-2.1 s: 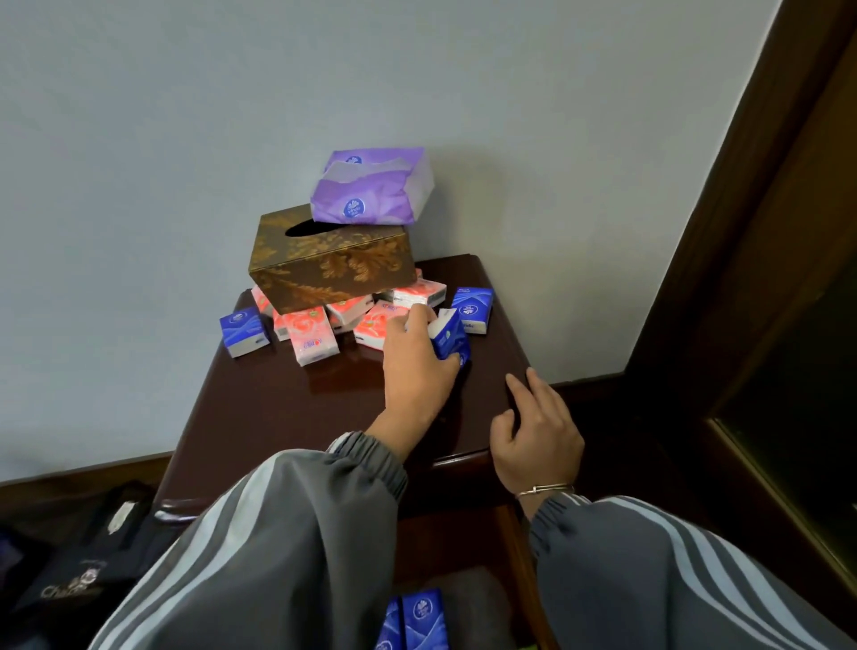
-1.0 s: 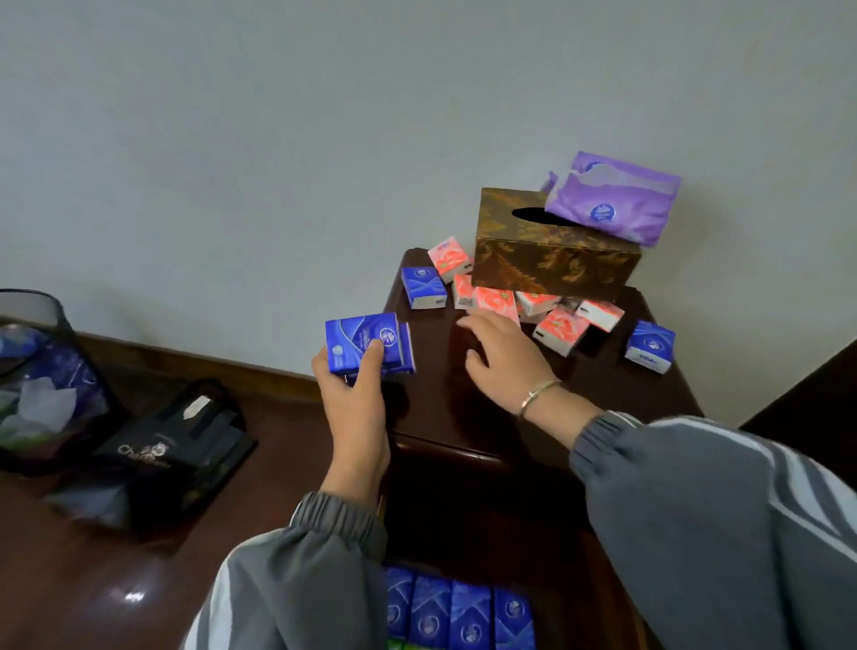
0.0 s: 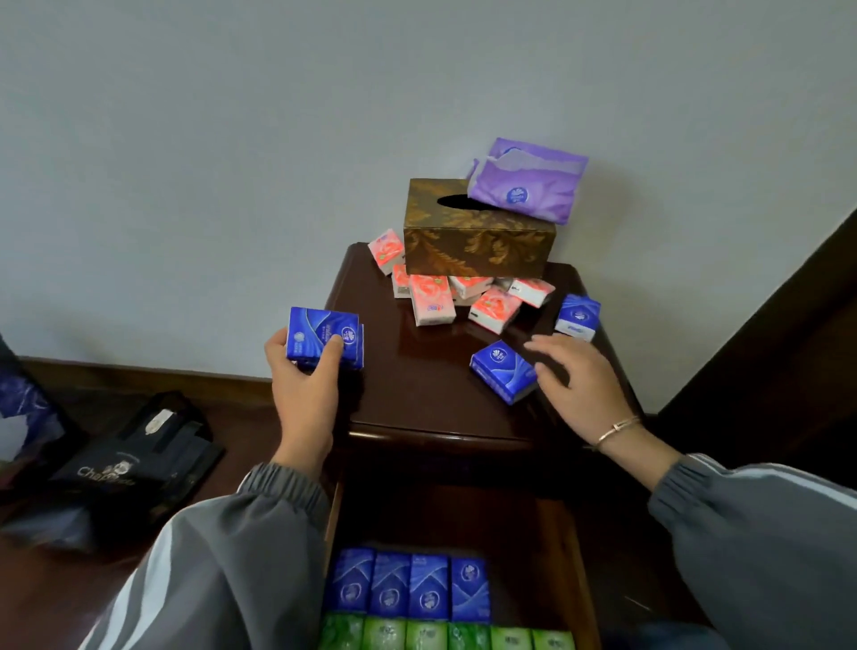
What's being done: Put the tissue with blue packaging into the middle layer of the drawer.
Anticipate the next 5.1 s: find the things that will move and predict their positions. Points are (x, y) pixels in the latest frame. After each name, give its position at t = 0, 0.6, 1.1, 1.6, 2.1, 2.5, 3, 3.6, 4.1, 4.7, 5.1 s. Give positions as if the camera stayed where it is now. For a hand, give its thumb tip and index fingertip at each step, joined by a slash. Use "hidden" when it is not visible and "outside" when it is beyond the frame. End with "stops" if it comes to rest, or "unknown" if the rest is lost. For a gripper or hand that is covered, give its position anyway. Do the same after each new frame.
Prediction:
pair of blue pocket tissue packs: (325, 338) (407, 333) (406, 336) (401, 336) (399, 335) (401, 337) (448, 504) (425, 560) (418, 557) (458, 558) (493, 561)
blue pocket tissue pack: (505, 371) (505, 371) (505, 371) (505, 371) (578, 398) (572, 394) outside (547, 607) (556, 620) (560, 635) hidden
blue pocket tissue pack: (578, 318) (683, 328) (607, 374) (589, 376) (591, 387) (587, 387) outside (553, 599) (558, 607) (554, 622) (554, 622)
left hand: (335, 339)/(303, 329) (412, 336)/(376, 320) (412, 335)/(378, 321) (408, 333)/(375, 321) (405, 331)/(372, 321) (407, 334)/(376, 324) (449, 504)/(427, 478) (429, 556)/(411, 543) (424, 552)/(407, 535) (460, 556)/(449, 538) (459, 539)/(476, 540)
right hand: (541, 369)/(528, 347) (663, 337)/(703, 326) (621, 392)/(577, 339) (563, 390)/(587, 330) (613, 423)/(553, 357) (586, 424)/(563, 367) outside (537, 635)/(543, 572) (542, 590)/(555, 552) (535, 551)/(533, 537) (532, 595)/(534, 570)

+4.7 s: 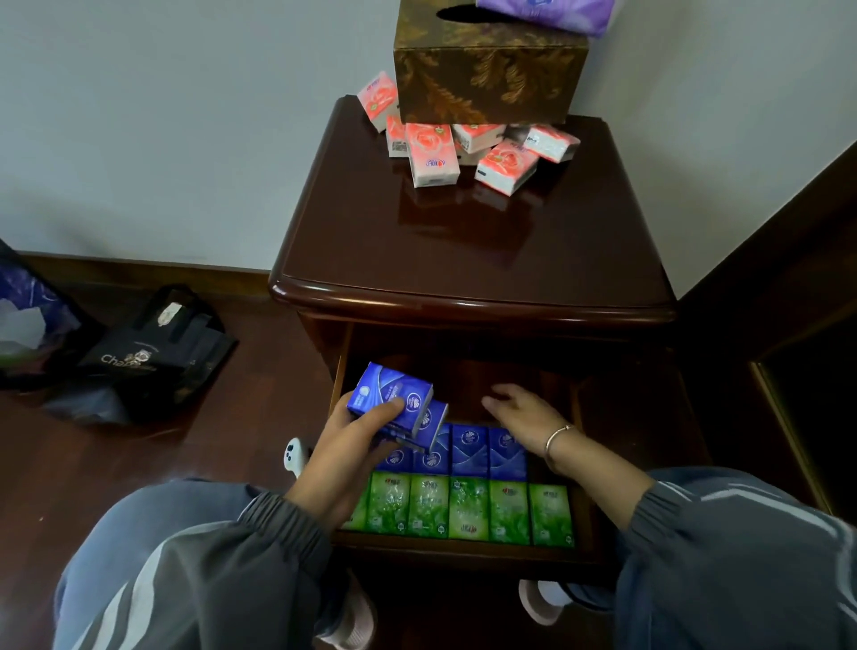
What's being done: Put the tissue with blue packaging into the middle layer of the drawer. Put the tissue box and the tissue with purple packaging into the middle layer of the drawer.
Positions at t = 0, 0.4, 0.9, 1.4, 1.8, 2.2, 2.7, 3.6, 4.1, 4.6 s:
pair of blue pocket tissue packs: (398, 405) (427, 401) (443, 406) (543, 444) (540, 456) stops
purple soft tissue pack: (552, 12) (552, 12) (552, 12) (552, 12) (552, 12) (552, 12) (552, 12) (552, 12) (552, 12) outside
left hand: (399, 403)/(392, 392) (395, 388)/(413, 388) (430, 400)/(437, 402) (358, 428)/(312, 411) (366, 446)/(329, 442) (369, 444)/(325, 433) (368, 445)/(321, 433) (333, 413)/(330, 417) (403, 155)/(389, 111) (517, 92)/outside
right hand: (482, 397)/(485, 389) (465, 425)/(468, 405) (471, 396)/(460, 400) (545, 451)/(549, 423) (550, 448)/(529, 440) (552, 446)/(523, 422) (540, 465)/(523, 428) (604, 299)/(604, 282) (561, 245)/(592, 217) (562, 246)/(594, 213)

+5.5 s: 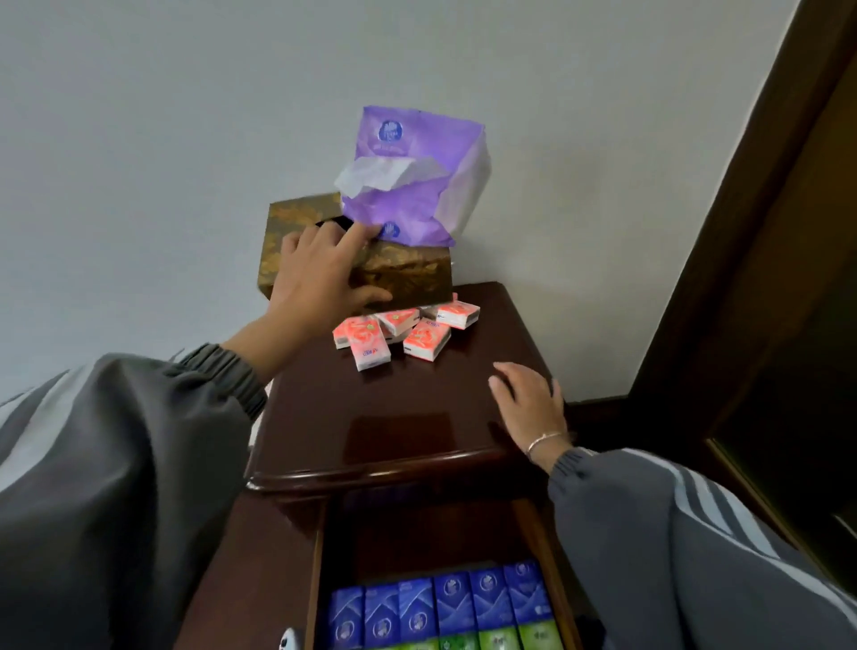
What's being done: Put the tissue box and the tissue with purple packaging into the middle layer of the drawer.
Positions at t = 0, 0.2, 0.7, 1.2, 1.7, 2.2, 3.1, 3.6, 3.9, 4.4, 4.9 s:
brown and gold tissue box: (355, 252) (366, 356) (404, 600) (393, 631) (370, 590) (389, 586) (383, 590) (394, 582) (389, 575) (394, 557) (393, 551)
purple soft tissue pack: (416, 177) (441, 277) (532, 519) (560, 607) (533, 598) outside (523, 643) stops
left hand: (390, 295)/(371, 229) (405, 414)/(386, 332) outside/(447, 578) outside/(413, 595) outside/(381, 576) outside/(399, 574) outside/(388, 576) (347, 611)/(313, 577) (328, 594)/(315, 588) (332, 595)/(328, 545) (323, 601)/(327, 545)
right hand: (496, 375)/(500, 362) (569, 348)/(537, 346) (593, 548)/(599, 540) (620, 632)/(622, 641) (571, 594)/(543, 548) (482, 565)/(512, 610) (466, 577)/(461, 591) (446, 558)/(458, 580) (438, 540)/(444, 565) (448, 516)/(448, 543) (439, 532)/(432, 533)

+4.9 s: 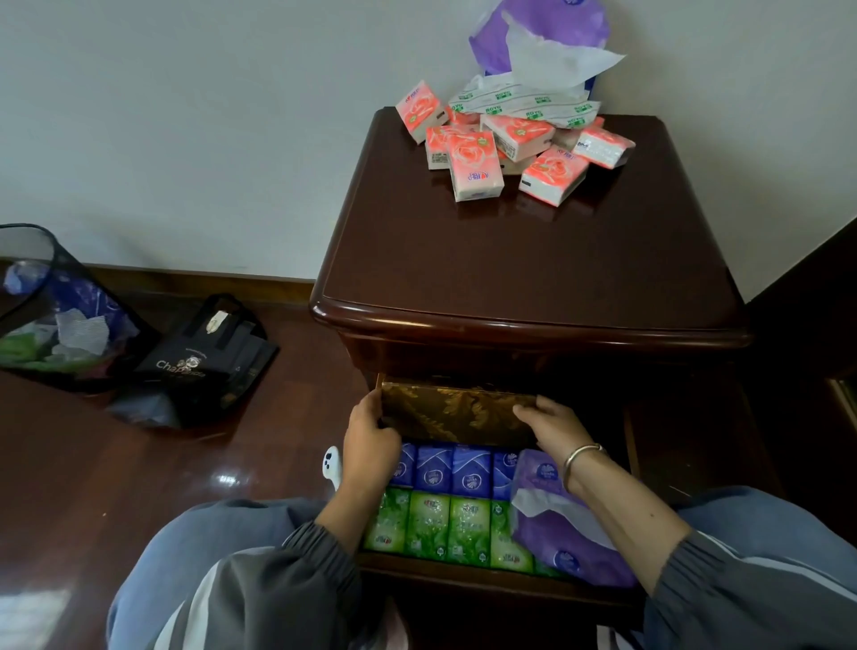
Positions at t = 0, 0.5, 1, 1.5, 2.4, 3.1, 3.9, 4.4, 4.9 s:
purple soft tissue pack: (568, 521) (568, 521) (568, 521) (568, 521) (570, 513) (574, 490) (577, 420) (569, 415) (568, 418)
left hand: (381, 441)/(387, 391) (381, 441)/(381, 385) (384, 440)/(382, 382) (390, 449)/(382, 399) (463, 450)/(451, 398) (482, 438)/(465, 427) (382, 473)/(371, 477) (371, 474)/(370, 474) (377, 483)/(374, 477)
right hand: (514, 407)/(506, 406) (513, 433)/(509, 424) (525, 429)/(505, 402) (514, 439)/(528, 400) (636, 509)/(643, 479) (649, 513)/(648, 511) (595, 445)/(596, 451) (584, 437)/(575, 443) (585, 460)/(597, 428)

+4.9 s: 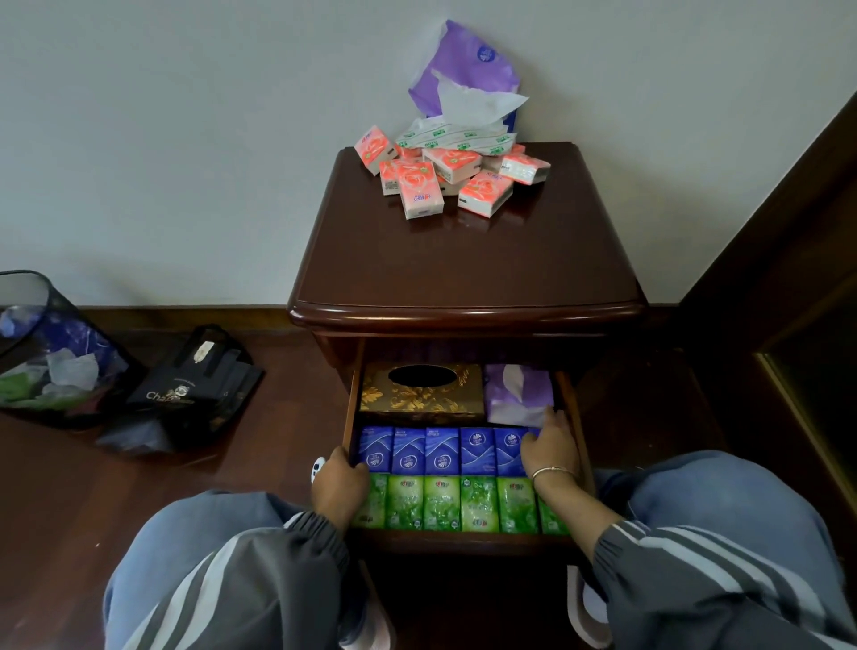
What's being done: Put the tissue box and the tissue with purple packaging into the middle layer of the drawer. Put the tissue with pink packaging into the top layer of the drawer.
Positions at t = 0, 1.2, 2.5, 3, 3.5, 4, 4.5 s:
wooden top drawer: (469, 343) (467, 351) (470, 422) stops
pair of pink pocket tissue packs: (415, 188) (415, 188) (415, 188) (415, 188) (415, 188) (422, 188) (400, 247)
left hand: (356, 466)/(353, 463) (339, 361)/(319, 331) (280, 497)/(281, 521) (270, 333)/(244, 312) (385, 213)/(350, 193) (430, 174)/(411, 162) (411, 236)/(386, 231)
right hand: (536, 430)/(546, 404) (594, 370)/(624, 325) (686, 535)/(694, 550) (625, 315)/(645, 296) (514, 251)/(540, 226) (515, 253)/(541, 225) (468, 179)/(507, 139)

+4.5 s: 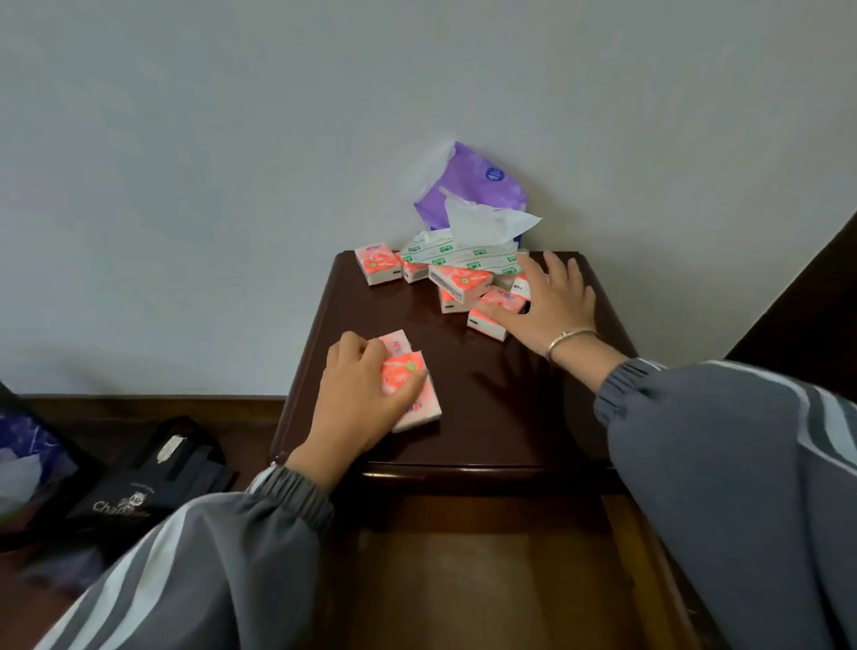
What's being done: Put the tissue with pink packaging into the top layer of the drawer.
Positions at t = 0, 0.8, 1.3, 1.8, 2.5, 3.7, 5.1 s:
pair of pink pocket tissue packs: (406, 381) (397, 377) (378, 376) (373, 404) outside outside outside
pink pocket tissue pack: (494, 312) (508, 360) (506, 361) (537, 416) (517, 626) (518, 560) (509, 539)
pink pocket tissue pack: (522, 285) (547, 317) (548, 322) (560, 364) (502, 540) (506, 566) (497, 553)
left hand: (419, 370)/(389, 357) (407, 364)/(368, 334) (386, 356)/(343, 341) (381, 377)/(347, 377) (312, 624)/(289, 620) stops
right hand: (481, 304)/(521, 260) (497, 387)/(514, 305) (487, 385)/(512, 343) (524, 452)/(549, 383) outside/(517, 617) (529, 622)/(519, 551) (493, 607)/(528, 534)

